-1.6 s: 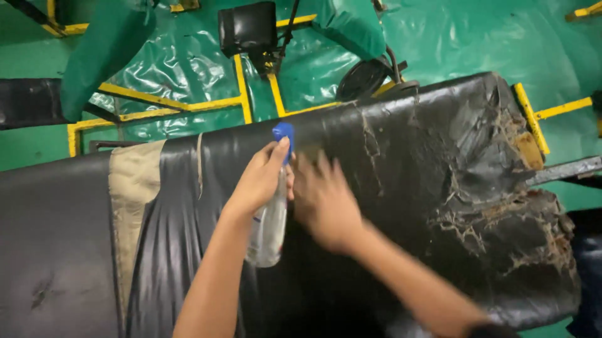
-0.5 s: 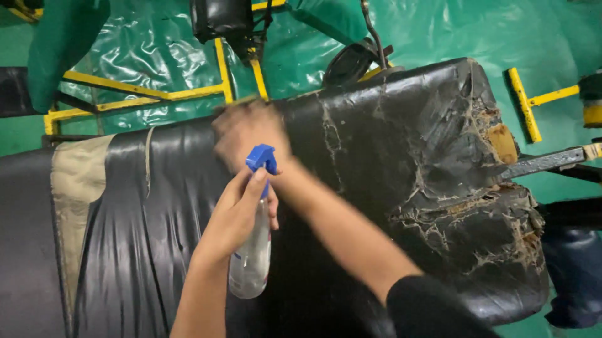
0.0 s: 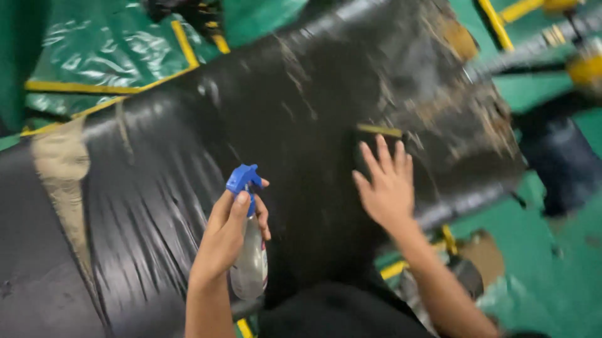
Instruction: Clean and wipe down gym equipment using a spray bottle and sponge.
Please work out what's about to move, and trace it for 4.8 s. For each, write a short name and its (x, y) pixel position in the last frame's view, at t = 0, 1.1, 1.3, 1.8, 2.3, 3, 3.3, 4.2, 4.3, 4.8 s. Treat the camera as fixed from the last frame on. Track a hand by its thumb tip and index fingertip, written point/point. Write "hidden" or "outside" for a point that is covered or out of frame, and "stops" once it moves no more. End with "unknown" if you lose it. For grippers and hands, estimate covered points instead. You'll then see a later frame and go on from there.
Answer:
clear spray bottle with blue nozzle: (247, 237) (337, 306) (372, 287) (443, 243) (412, 265) (260, 315) (230, 317) (272, 319) (278, 321) (335, 329)
black sponge pad with yellow edge: (378, 152) (377, 234) (497, 188) (486, 194) (521, 90) (380, 231) (369, 237) (382, 221) (386, 217) (391, 224)
left hand: (246, 192)/(264, 186) (364, 270)/(370, 260) (399, 252)/(402, 243) (470, 207)/(465, 205) (428, 226)/(424, 219) (269, 277)/(278, 263) (237, 281)/(249, 264) (289, 285)/(298, 272) (292, 290)/(302, 275) (347, 292)/(351, 278)
right hand: (356, 174)/(365, 145) (371, 255)/(367, 237) (480, 204)/(499, 184) (468, 209)/(484, 187) (512, 104)/(521, 83) (338, 254)/(355, 218) (349, 261)/(354, 227) (392, 216)/(413, 209) (394, 213)/(416, 199) (359, 241)/(376, 204)

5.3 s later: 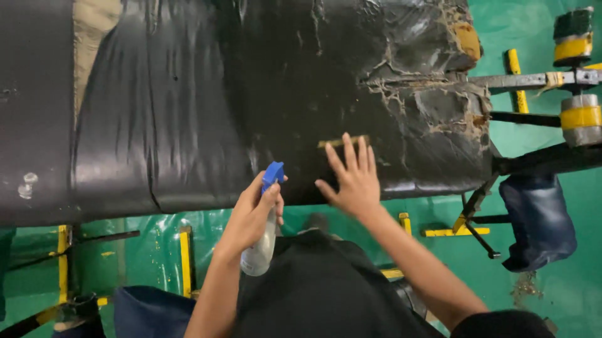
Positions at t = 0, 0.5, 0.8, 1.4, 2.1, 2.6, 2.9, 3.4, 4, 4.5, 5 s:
clear spray bottle with blue nozzle: (264, 222) (198, 178) (168, 176) (237, 214) (262, 201) (396, 186) (420, 195) (410, 189) (390, 146) (391, 131) (391, 128)
black sponge pad with yellow edge: (346, 166) (279, 62) outside (350, 187) (294, 136) (301, 130) (303, 158) (284, 192) (287, 45) outside (332, 21)
left hand: (278, 186)/(287, 180) (218, 149)/(230, 145) (188, 151)/(203, 143) (258, 184)/(269, 182) (275, 173)/(281, 163) (338, 127)/(311, 93) (329, 154)/(302, 127) (291, 188)/(259, 181) (305, 30)/outside outside (351, 10)/outside
right hand: (316, 183)/(327, 145) (260, 70)/(264, 39) (256, 8)/outside (329, 191)/(343, 167) (288, 122)/(295, 97) (377, 192)/(407, 148) (418, 199)/(423, 157) (415, 192)/(403, 153) (392, 141)/(400, 106) (388, 125)/(396, 99) (385, 125)/(397, 102)

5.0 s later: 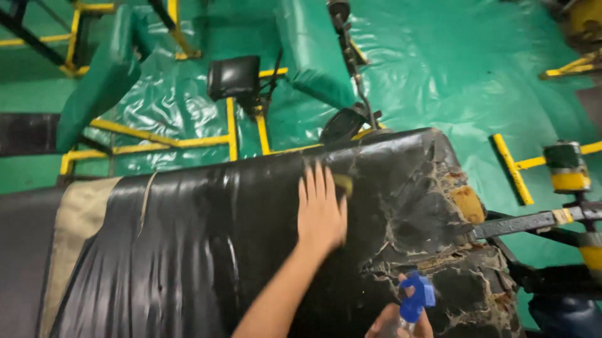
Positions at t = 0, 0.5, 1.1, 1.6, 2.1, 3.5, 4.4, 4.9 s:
clear spray bottle with blue nozzle: (406, 324) (417, 336) (464, 290) (509, 252) (532, 279) outside outside outside
black sponge pad with yellow edge: (326, 202) (353, 253) (379, 124) (408, 171) (431, 131) (462, 289) outside (478, 281)
left hand: (345, 198)/(324, 167) (373, 267)/(360, 228) (399, 124)/(380, 130) (434, 170)/(421, 146) (459, 138)/(449, 123) (494, 293)/(475, 254) outside (521, 337)/(509, 319)
right hand: (399, 326)/(406, 280) outside/(421, 290) (474, 289)/(465, 252) (514, 254)/(490, 217) (542, 277)/(514, 240) outside outside outside

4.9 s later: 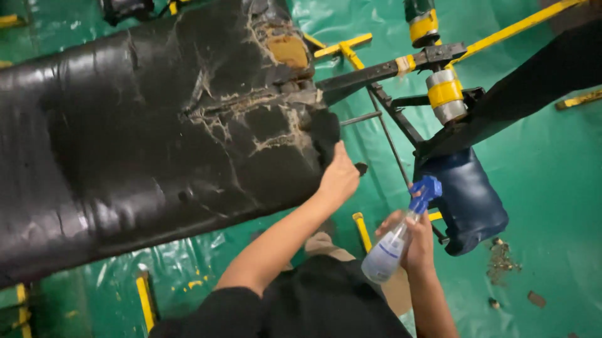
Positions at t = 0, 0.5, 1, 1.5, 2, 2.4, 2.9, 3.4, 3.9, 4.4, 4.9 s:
clear spray bottle with blue nozzle: (400, 235) (416, 217) (377, 200) (351, 197) (298, 207) (250, 209) (237, 214) (238, 196) (238, 194) (237, 191) (195, 171)
black sponge pad with yellow edge: (327, 139) (292, 231) (281, 197) (231, 174) (227, 160) (197, 190) (138, 175) (163, 102) (157, 137) (152, 135) (145, 161)
left hand: (355, 176)/(348, 164) (319, 229)/(307, 241) (319, 192)/(276, 168) (236, 153)/(195, 144) (246, 158)/(215, 128) (175, 189)/(165, 190) (166, 179)/(137, 147) (181, 92)/(151, 68) (181, 139)/(156, 109) (177, 123)/(142, 103) (170, 153)/(133, 133)
right hand: (407, 219)/(410, 186) (422, 202)/(421, 172) (377, 185)/(370, 150) (348, 182)/(343, 149) (296, 192)/(302, 158) (245, 196)/(259, 156) (231, 200)/(248, 161) (234, 178)/(246, 149) (233, 173)/(244, 147) (229, 175)/(240, 149) (181, 160)/(189, 126)

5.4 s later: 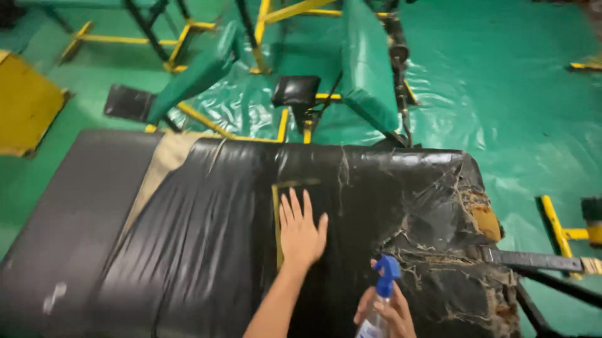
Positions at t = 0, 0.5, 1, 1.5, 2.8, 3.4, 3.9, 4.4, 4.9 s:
clear spray bottle with blue nozzle: (378, 312) (362, 321) (368, 328) outside outside outside outside (246, 335) outside
black sponge pad with yellow edge: (301, 225) (310, 230) (323, 215) (382, 188) outside (244, 250) (244, 262) outside (224, 289)
left hand: (325, 215)/(303, 191) (337, 235)/(320, 201) (348, 223)/(337, 187) (404, 197)/(402, 166) outside/(400, 331) (269, 257)/(252, 224) (261, 272)/(253, 237) outside/(210, 335) (257, 284)/(237, 251)
right hand: (376, 301)/(376, 264) (364, 308)/(376, 277) (369, 315)/(384, 286) outside/(379, 308) outside outside/(315, 303) outside/(295, 300) (240, 300)/(237, 284) outside/(310, 312)

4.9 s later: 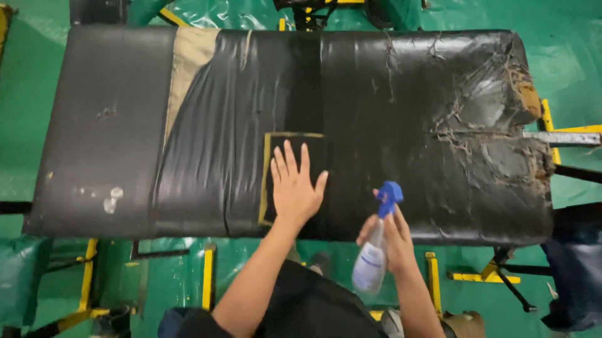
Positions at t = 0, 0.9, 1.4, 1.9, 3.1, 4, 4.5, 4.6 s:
clear spray bottle with blue nozzle: (376, 241) (362, 228) (345, 225) (333, 200) (367, 168) (406, 164) stops
black sponge pad with yellow edge: (293, 180) (280, 48) (274, 217) (273, 98) (254, 183) (296, 217) (262, 152) (259, 115)
left hand: (325, 173)/(302, 144) (309, 38)/(292, 20) (299, 235)/(282, 206) (305, 96)/(290, 65) (284, 194)/(271, 157) (296, 217)/(298, 195) (215, 149)/(205, 122) (219, 148)/(209, 123)
right hand: (388, 214)/(378, 193) (371, 216)/(370, 201) (351, 206)/(348, 187) (342, 180)/(336, 167) (369, 163)/(401, 137) (347, 225)/(367, 207) (235, 158)/(248, 125) (234, 121)/(245, 90)

